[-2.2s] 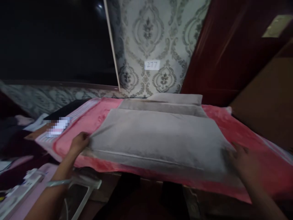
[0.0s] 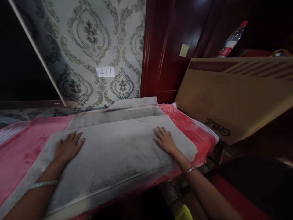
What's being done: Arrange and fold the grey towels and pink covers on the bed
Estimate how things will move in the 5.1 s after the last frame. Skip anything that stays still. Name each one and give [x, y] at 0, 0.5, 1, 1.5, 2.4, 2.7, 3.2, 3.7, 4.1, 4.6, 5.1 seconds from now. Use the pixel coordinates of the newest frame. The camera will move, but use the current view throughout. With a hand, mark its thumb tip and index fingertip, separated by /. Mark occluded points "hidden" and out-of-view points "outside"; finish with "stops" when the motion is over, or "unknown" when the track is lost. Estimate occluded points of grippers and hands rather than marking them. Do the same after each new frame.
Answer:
small grey towel: [123, 153] [123, 153] [123, 153] [125, 158] [118, 164] [121, 163] [119, 164] [118, 169] [138, 148] [143, 146] [148, 146]
right hand: [152, 140]/[151, 132] [179, 139]/[179, 134] [170, 140]/[170, 134] [130, 167]/[125, 156] [131, 169]/[127, 156] [131, 168]/[127, 156] [132, 168]/[128, 156] [131, 167]/[127, 155] [145, 139]/[137, 136] [136, 141]/[132, 135] [147, 138]/[143, 134]

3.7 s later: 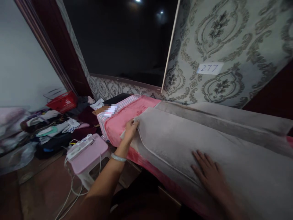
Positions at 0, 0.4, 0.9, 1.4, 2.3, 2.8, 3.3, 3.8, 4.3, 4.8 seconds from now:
small grey towel: [206, 153] [219, 156] [225, 159] [233, 166] [219, 158] [200, 152] [197, 153] [200, 152] stops
left hand: [140, 120]/[140, 121] [203, 153]/[206, 156] [213, 174]/[216, 177] [187, 143]/[188, 140] unknown
right hand: [192, 164]/[192, 152] [233, 155]/[216, 144] [217, 148]/[211, 139] [232, 157]/[225, 148] [233, 153]/[231, 146] [203, 145]/[204, 136] [202, 146]/[202, 135] [202, 147]/[199, 138] [186, 126]/[192, 122] [210, 134]/[213, 130]

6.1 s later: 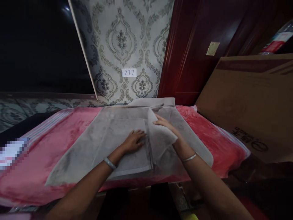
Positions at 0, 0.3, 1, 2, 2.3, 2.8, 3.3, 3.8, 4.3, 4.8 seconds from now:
left hand: [144, 141]/[146, 134] [118, 128]/[123, 129] [118, 141]/[119, 130] [115, 148]/[116, 137] [113, 147]/[116, 138] [129, 160]/[129, 145] [127, 155]/[127, 143] [129, 154]/[127, 143] [117, 169]/[119, 155] [114, 176]/[120, 159]

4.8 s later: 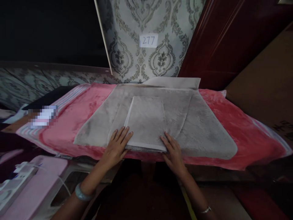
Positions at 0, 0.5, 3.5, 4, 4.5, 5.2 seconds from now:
small grey towel: [146, 122] [147, 121] [138, 122] [135, 115] [135, 117] [141, 123]
left hand: [126, 146]/[133, 133] [134, 147]/[140, 134] unknown
right hand: [165, 152]/[161, 137] [169, 143]/[160, 136] [163, 111]/[161, 113] [159, 104]/[160, 102] [160, 116]/[159, 114] [164, 96]/[165, 93]

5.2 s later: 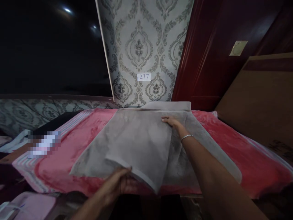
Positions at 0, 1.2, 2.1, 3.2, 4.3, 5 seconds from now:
left hand: [131, 167]/[134, 168] [129, 124]/[128, 126] [128, 125]/[128, 126] [122, 140]/[125, 144] [126, 124]/[125, 126] [125, 124]/[125, 127]
right hand: [162, 120]/[162, 117] [162, 126]/[164, 129] [164, 129]/[164, 132] [169, 144]/[168, 150] [163, 127]/[162, 129] [164, 125]/[162, 128]

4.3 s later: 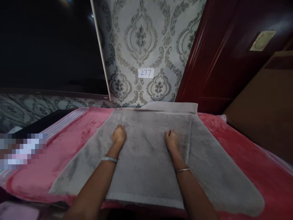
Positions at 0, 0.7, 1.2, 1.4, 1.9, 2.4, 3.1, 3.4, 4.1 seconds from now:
left hand: [123, 127]/[122, 129] [122, 127]/[122, 131] [121, 128]/[120, 127] [131, 128]/[129, 118] [138, 133]/[134, 126] [129, 140]/[128, 132] [133, 179]/[135, 160] [125, 183]/[128, 168] [146, 198]/[150, 178]
right hand: [165, 132]/[164, 134] [166, 131]/[164, 133] [166, 132]/[166, 131] [158, 130]/[161, 121] [150, 136]/[152, 128] [163, 144]/[161, 135] [151, 164]/[147, 152] [164, 198]/[155, 180] [144, 145]/[142, 136]

